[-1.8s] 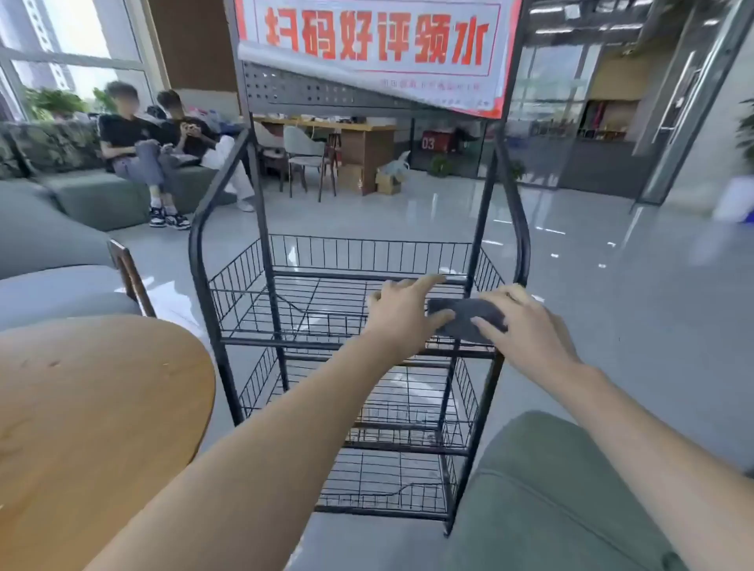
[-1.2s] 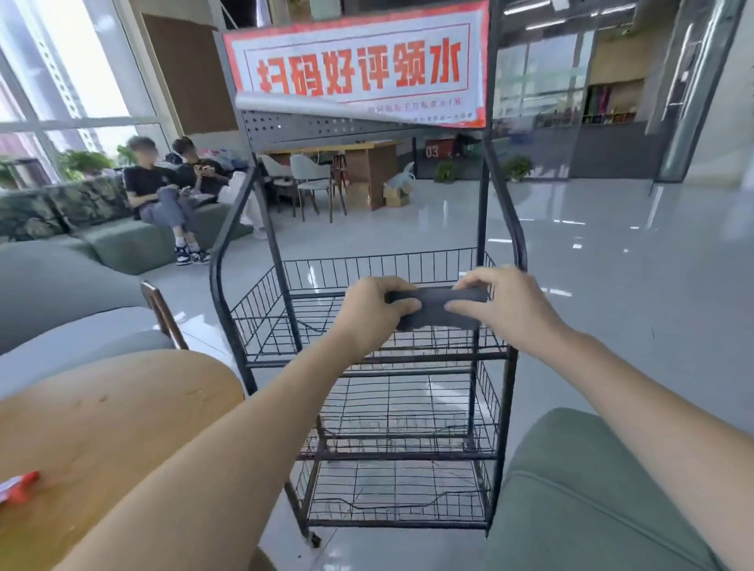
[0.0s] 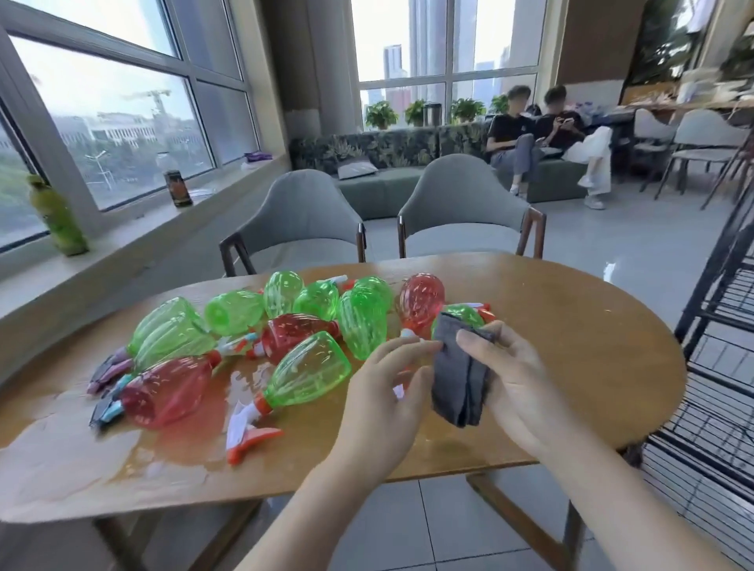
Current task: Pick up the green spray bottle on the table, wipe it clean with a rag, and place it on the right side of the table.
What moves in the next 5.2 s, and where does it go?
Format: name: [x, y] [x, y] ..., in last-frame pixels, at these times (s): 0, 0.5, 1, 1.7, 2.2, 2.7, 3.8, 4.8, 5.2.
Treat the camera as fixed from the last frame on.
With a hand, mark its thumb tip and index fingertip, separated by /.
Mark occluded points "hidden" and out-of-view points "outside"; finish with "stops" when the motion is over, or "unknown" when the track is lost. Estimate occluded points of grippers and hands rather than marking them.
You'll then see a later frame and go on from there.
dark gray rag: [459, 372] [532, 380] [580, 363] [557, 374] [483, 337] [470, 370] [464, 374] [456, 367] [444, 410]
green spray bottle with orange trigger: [462, 317] [462, 317] [477, 334] [489, 346] [445, 338] [442, 349] [447, 353] [442, 358] [443, 363]
left hand: [423, 368]/[444, 347] [461, 344]/[457, 312] [492, 330]/[473, 304] [495, 391]/[464, 317] [457, 395]/[444, 322] [451, 401]/[441, 327] [443, 365]/[438, 326] [425, 356]/[436, 323] [423, 361]/[430, 330]
right hand: [461, 339]/[476, 340] [525, 334]/[547, 346] [569, 323]/[575, 323] [536, 349]/[544, 338] [470, 334]/[468, 312] [464, 381]/[454, 360] [461, 381]/[454, 360] [455, 378]/[446, 359] [451, 420]/[436, 402]

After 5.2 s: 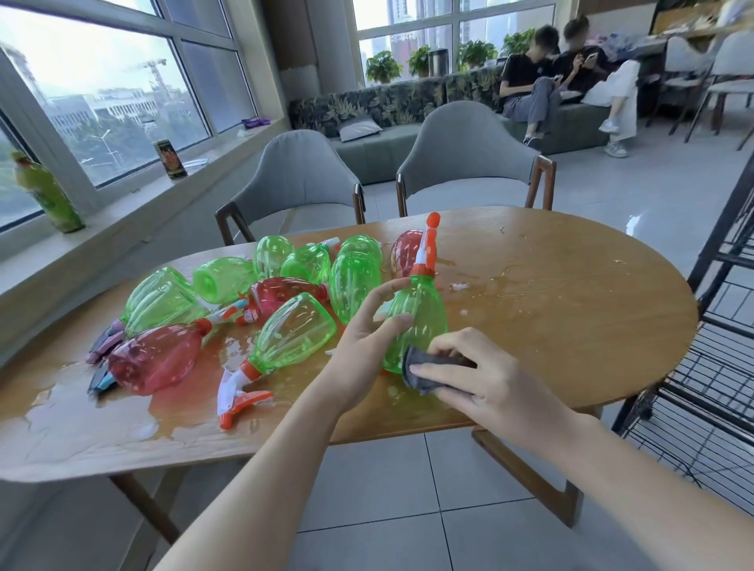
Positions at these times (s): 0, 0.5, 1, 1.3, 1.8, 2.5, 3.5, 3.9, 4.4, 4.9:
dark gray rag: [426, 367] [438, 366] [451, 321] [443, 306] [440, 355] [452, 315] [430, 365] [432, 356] [455, 339] [435, 346]
green spray bottle with orange trigger: [416, 317] [420, 320] [412, 322] [414, 315] [416, 330] [412, 340] [412, 328] [417, 328] [417, 339] [411, 331]
left hand: [406, 319]/[413, 286] [413, 323]/[417, 289] [401, 318]/[410, 286] [403, 303]/[405, 279] [400, 324]/[412, 299] [390, 333]/[408, 304] [406, 336]/[403, 300] [402, 339]/[404, 305] [412, 336]/[412, 304] [403, 334]/[405, 300]
right hand: [433, 376]/[418, 359] [448, 375]/[432, 354] [442, 323]/[436, 304] [439, 312]/[433, 293] [441, 360]/[430, 340] [446, 311]/[442, 293] [433, 371]/[420, 354] [437, 362]/[426, 341] [450, 338]/[444, 319] [437, 350]/[428, 331]

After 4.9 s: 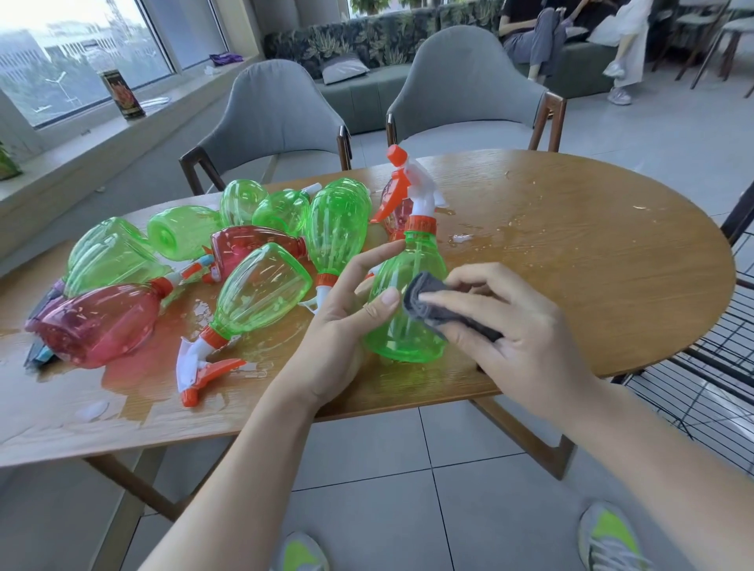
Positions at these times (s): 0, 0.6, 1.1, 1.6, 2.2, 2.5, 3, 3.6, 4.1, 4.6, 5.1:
dark gray rag: [438, 307] [430, 320] [452, 311] [429, 324] [409, 344] [443, 288] [454, 290] [430, 307] [421, 309] [452, 307] [442, 315]
left hand: [399, 293]/[401, 251] [400, 301]/[403, 256] [410, 302]/[398, 250] [403, 299]/[393, 251] [401, 287]/[390, 242] [399, 303]/[395, 252] [390, 305]/[404, 264] [380, 285]/[395, 251] [386, 285]/[396, 253] [397, 292]/[391, 255] [403, 294]/[392, 252]
right hand: [441, 312]/[430, 289] [435, 322]/[423, 299] [446, 306]/[437, 283] [437, 324]/[423, 302] [420, 348]/[405, 329] [443, 283]/[436, 257] [451, 286]/[444, 261] [432, 310]/[420, 287] [430, 314]/[417, 290] [450, 296]/[443, 273] [442, 312]/[434, 289]

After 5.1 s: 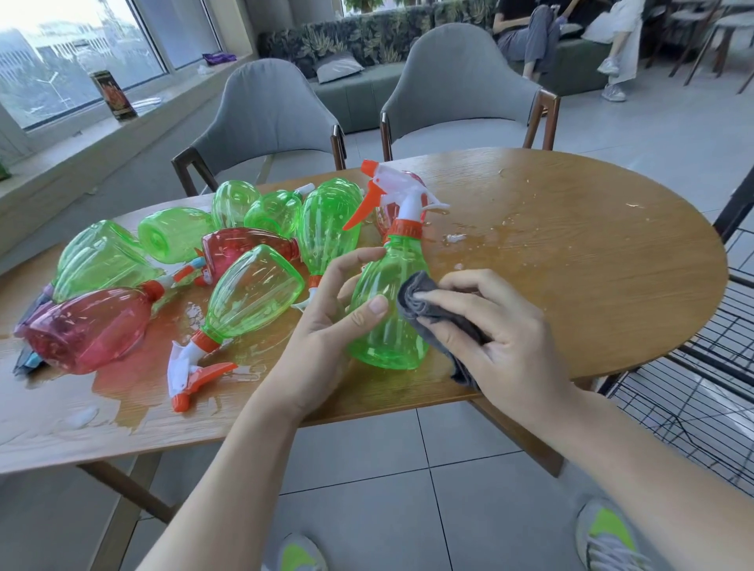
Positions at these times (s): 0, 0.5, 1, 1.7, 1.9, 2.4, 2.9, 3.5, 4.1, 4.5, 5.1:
dark gray rag: [435, 316] [432, 316] [400, 349] [447, 278] [452, 303] [456, 301] [450, 303] [452, 298] [411, 357] [463, 292] [459, 309]
green spray bottle with orange trigger: [390, 297] [389, 293] [388, 284] [398, 305] [395, 303] [399, 302] [401, 312] [399, 300] [396, 293] [407, 318] [399, 312]
left hand: [395, 296]/[384, 253] [388, 294]/[380, 254] [375, 287]/[377, 252] [376, 311]/[391, 265] [373, 308]/[390, 258] [375, 307]/[399, 264] [395, 297]/[400, 262] [402, 304]/[389, 252] [388, 293]/[389, 251] [411, 321]/[396, 267] [413, 350]/[402, 262]
right hand: [435, 313]/[427, 290] [432, 311]/[425, 290] [418, 354]/[402, 338] [448, 272]/[441, 250] [447, 281]/[443, 264] [448, 276]/[441, 257] [438, 294]/[438, 280] [436, 295]/[439, 275] [422, 352]/[411, 339] [453, 283]/[453, 262] [447, 301]/[444, 283]

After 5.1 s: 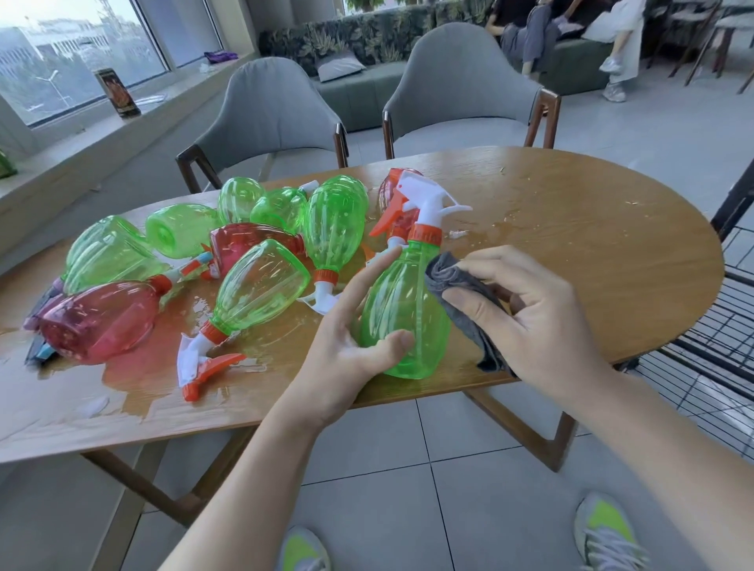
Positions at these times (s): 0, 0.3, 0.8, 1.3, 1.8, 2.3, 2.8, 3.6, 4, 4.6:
dark gray rag: [463, 299] [462, 298] [436, 323] [421, 341] [460, 303] [456, 317] [430, 337] [462, 302] [459, 298] [416, 350]
green spray bottle with orange trigger: [405, 303] [408, 302] [401, 288] [401, 285] [408, 300] [407, 296] [402, 288] [411, 297] [410, 300] [404, 285]
left hand: [419, 339]/[408, 255] [418, 330]/[410, 252] [404, 293]/[389, 246] [402, 293]/[391, 244] [401, 309]/[400, 249] [393, 304]/[403, 249] [398, 286]/[390, 246] [398, 300]/[401, 249] [396, 299]/[414, 259] [392, 286]/[395, 247]
right hand: [452, 292]/[449, 274] [450, 288]/[446, 271] [432, 327]/[427, 307] [432, 344]/[420, 326] [453, 285]/[451, 266] [445, 306]/[443, 288] [430, 341]/[421, 322] [455, 279]/[452, 264] [453, 285]/[450, 269] [426, 350]/[415, 334]

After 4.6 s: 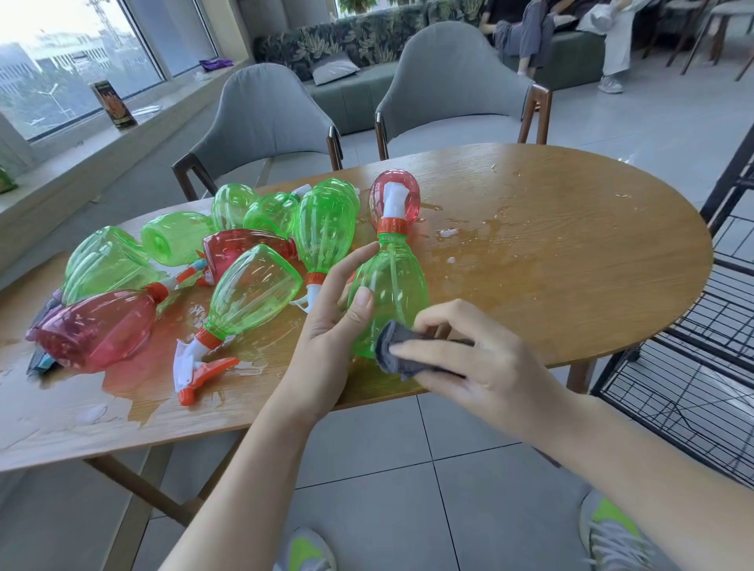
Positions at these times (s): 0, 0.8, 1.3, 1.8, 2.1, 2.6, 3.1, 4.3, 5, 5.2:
dark gray rag: [404, 350] [451, 294] [449, 321] [441, 314] [429, 322] [422, 307] [459, 317] [398, 357] [440, 309] [445, 294]
green spray bottle with orange trigger: [390, 286] [401, 301] [392, 297] [393, 294] [389, 291] [395, 301] [398, 304] [388, 290] [394, 301] [399, 303]
left hand: [377, 287]/[381, 249] [399, 313]/[400, 261] [399, 305]/[378, 255] [395, 299]/[372, 253] [386, 292]/[370, 254] [385, 308]/[389, 263] [376, 309]/[391, 258] [383, 287]/[379, 251] [398, 298]/[379, 255] [395, 305]/[390, 259]
right hand: [414, 350]/[402, 334] [439, 257]/[435, 241] [434, 287]/[427, 266] [431, 299]/[425, 280] [422, 323]/[414, 304] [426, 307]/[419, 284] [448, 282]/[441, 268] [410, 355]/[395, 343] [435, 303]/[428, 281] [441, 282]/[436, 263]

